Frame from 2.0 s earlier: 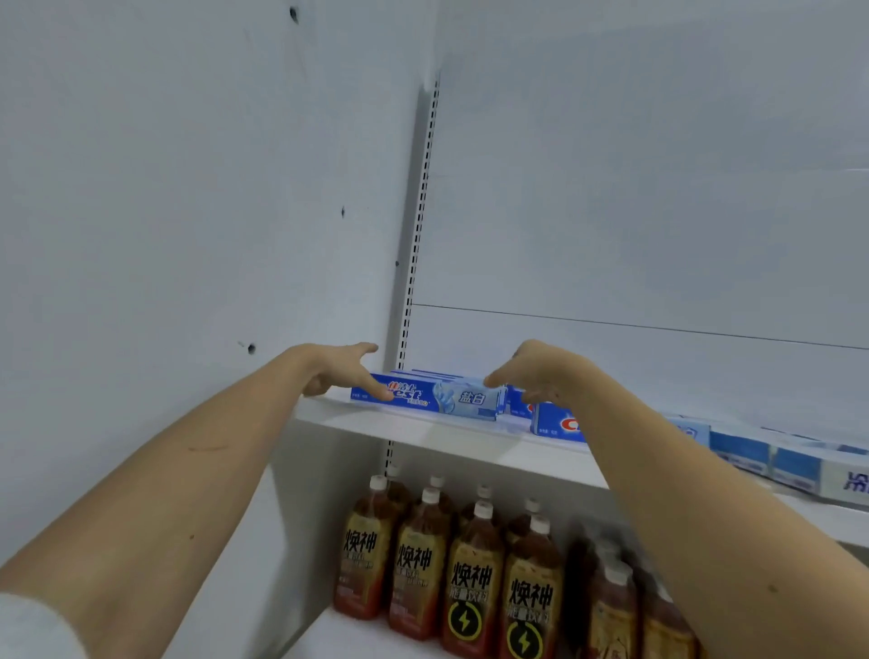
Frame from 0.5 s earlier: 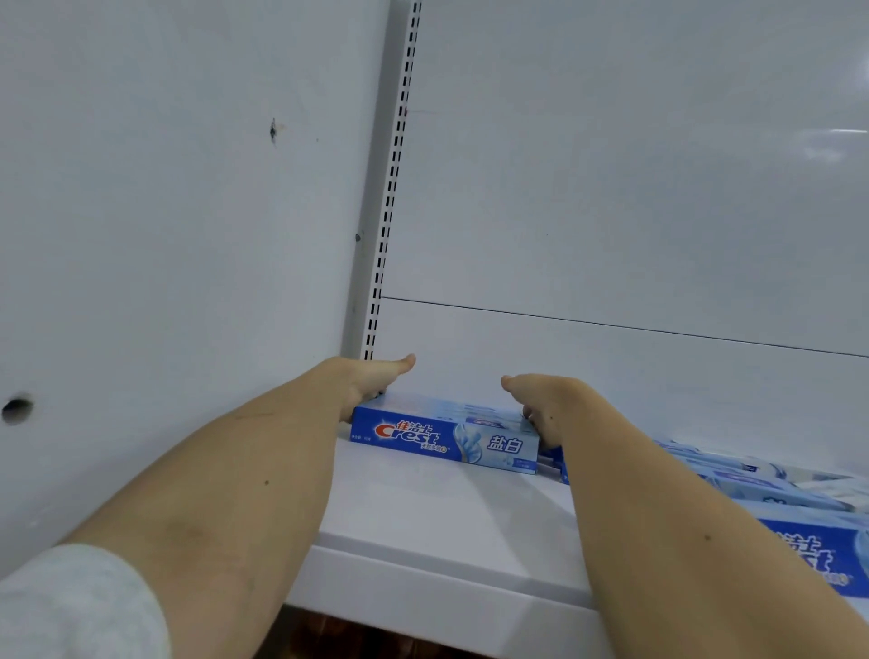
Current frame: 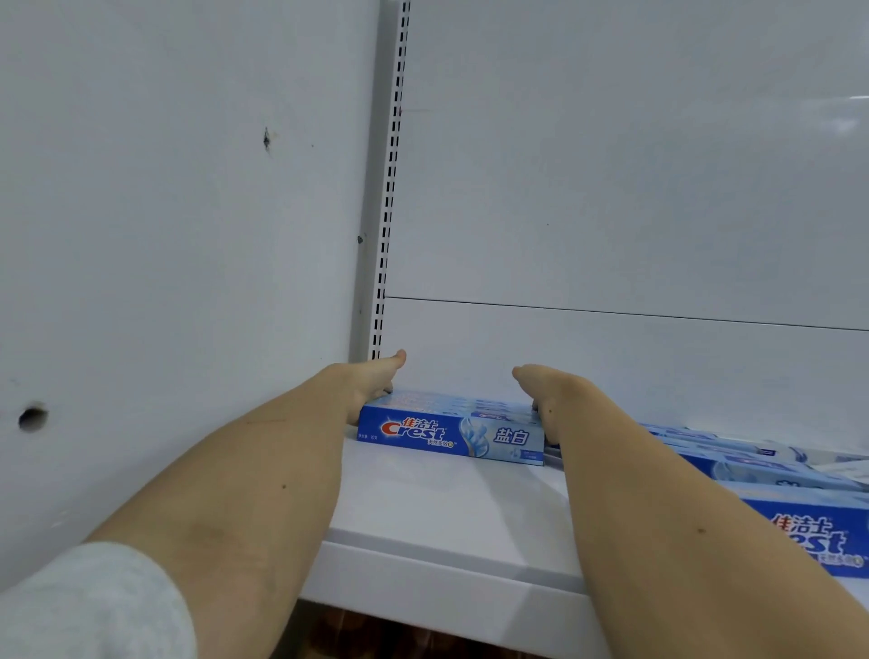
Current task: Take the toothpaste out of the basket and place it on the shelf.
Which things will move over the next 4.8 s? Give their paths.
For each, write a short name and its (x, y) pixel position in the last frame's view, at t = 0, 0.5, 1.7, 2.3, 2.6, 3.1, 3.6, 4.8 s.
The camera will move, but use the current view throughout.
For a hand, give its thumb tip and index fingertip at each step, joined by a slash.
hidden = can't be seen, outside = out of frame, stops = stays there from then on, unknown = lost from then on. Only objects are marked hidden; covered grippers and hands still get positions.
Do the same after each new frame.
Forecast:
blue Crest toothpaste boxes: (451, 428) (452, 429) (474, 443) stops
blue Crest toothpaste boxes: (804, 520) (804, 520) (804, 520) (732, 487) (695, 472) (690, 471) (684, 471) (656, 462)
left hand: (412, 353)/(395, 395) (419, 359)/(399, 392) outside/(757, 475) (683, 497)/(636, 434) (661, 489)/(617, 432) (741, 499)/(698, 423) (683, 495)/(641, 422) (551, 386)/(509, 409)

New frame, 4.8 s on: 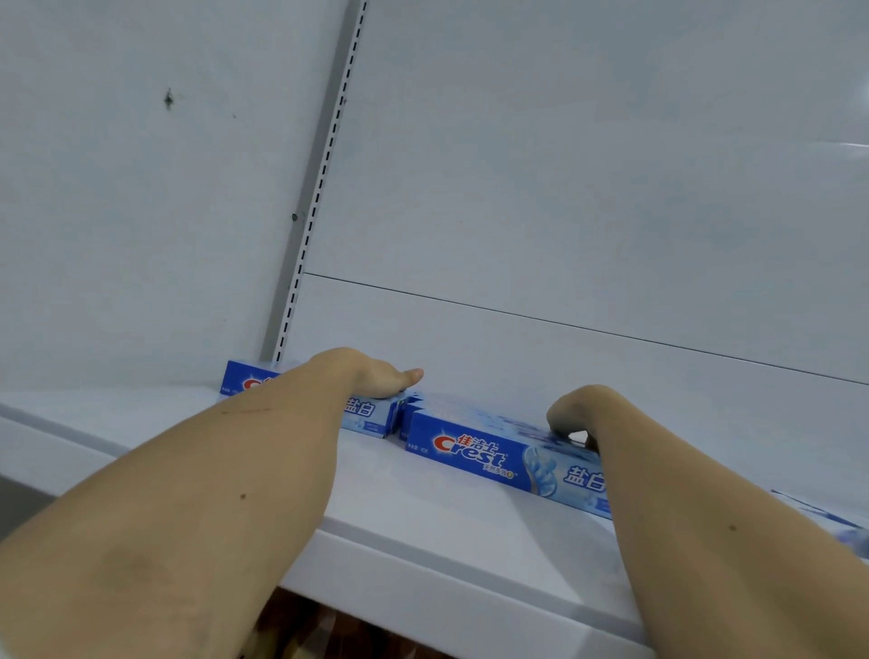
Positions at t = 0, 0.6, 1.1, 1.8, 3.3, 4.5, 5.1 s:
blue Crest toothpaste boxes: (505, 454) (509, 455) (508, 448) (482, 441) (392, 409) stops
white Lengsuanling toothpaste boxes: (831, 524) (831, 524) (831, 524) (831, 524) (831, 524) outside (782, 544)
left hand: (423, 370)/(392, 391) (478, 421)/(454, 400) (509, 432)/(486, 393) (449, 375)/(401, 401) outside/(743, 430) (802, 595)/(700, 484) (664, 435)/(556, 439)
right hand: (566, 428)/(566, 439) (544, 394)/(547, 420) (564, 382)/(580, 401) (539, 423)/(577, 441) outside outside (769, 467)/(805, 507)

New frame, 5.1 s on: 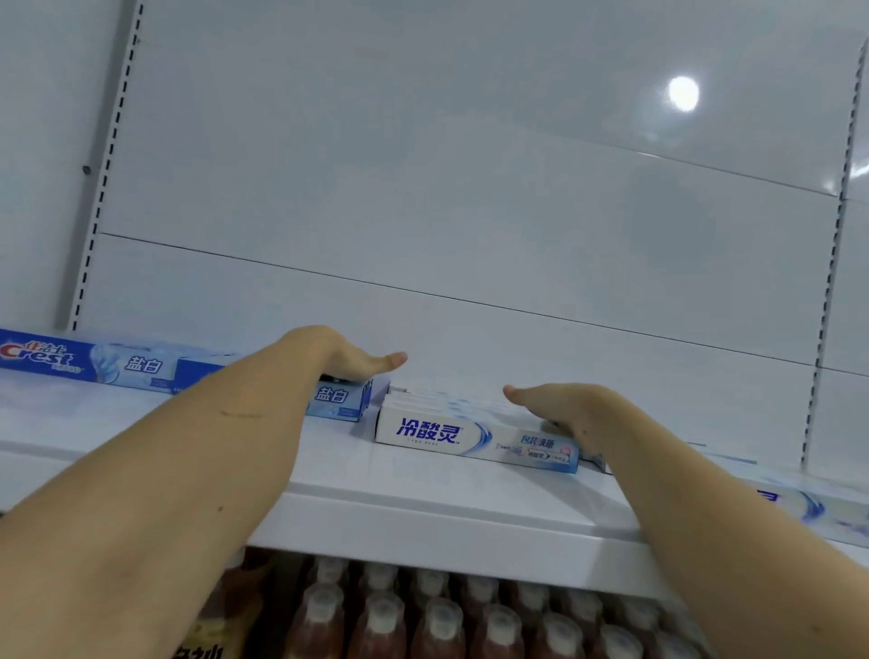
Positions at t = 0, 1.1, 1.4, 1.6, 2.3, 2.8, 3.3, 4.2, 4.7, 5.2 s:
white Lengsuanling toothpaste boxes: (478, 432) (459, 429) stops
white Lengsuanling toothpaste boxes: (794, 503) (794, 503) (794, 503) (794, 503) (794, 503) (794, 503) (865, 526) (669, 464) (626, 456) (616, 454)

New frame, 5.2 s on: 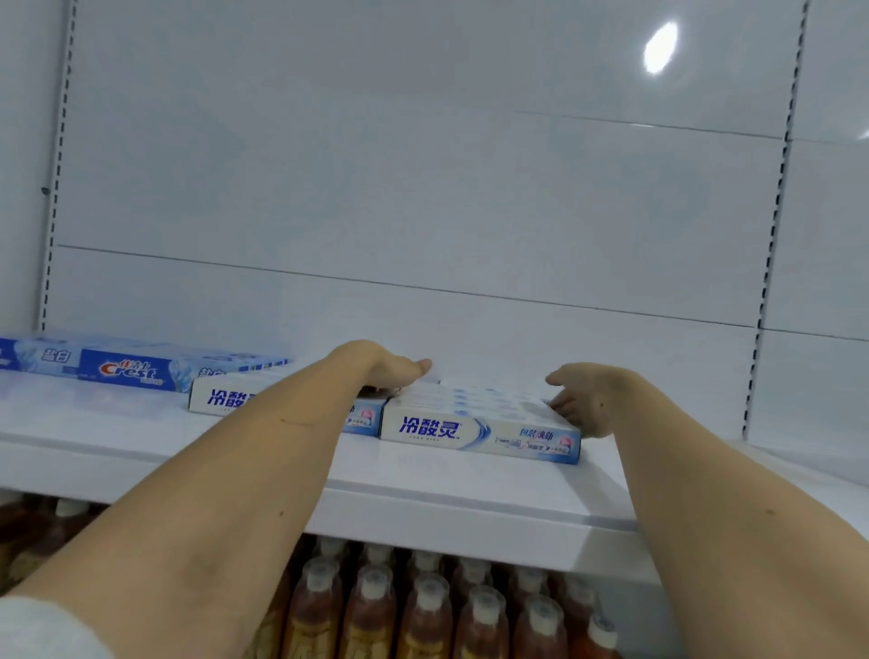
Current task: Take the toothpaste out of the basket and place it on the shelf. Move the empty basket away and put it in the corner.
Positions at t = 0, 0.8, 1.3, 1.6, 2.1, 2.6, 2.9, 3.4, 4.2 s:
left hand: (435, 366)/(391, 393) (442, 377)/(402, 383) (477, 337)/(460, 334) (488, 467)/(469, 438) outside outside unknown
right hand: (551, 380)/(559, 408) (524, 359)/(539, 371) (506, 357)/(534, 358) (513, 450)/(529, 402) outside outside unknown

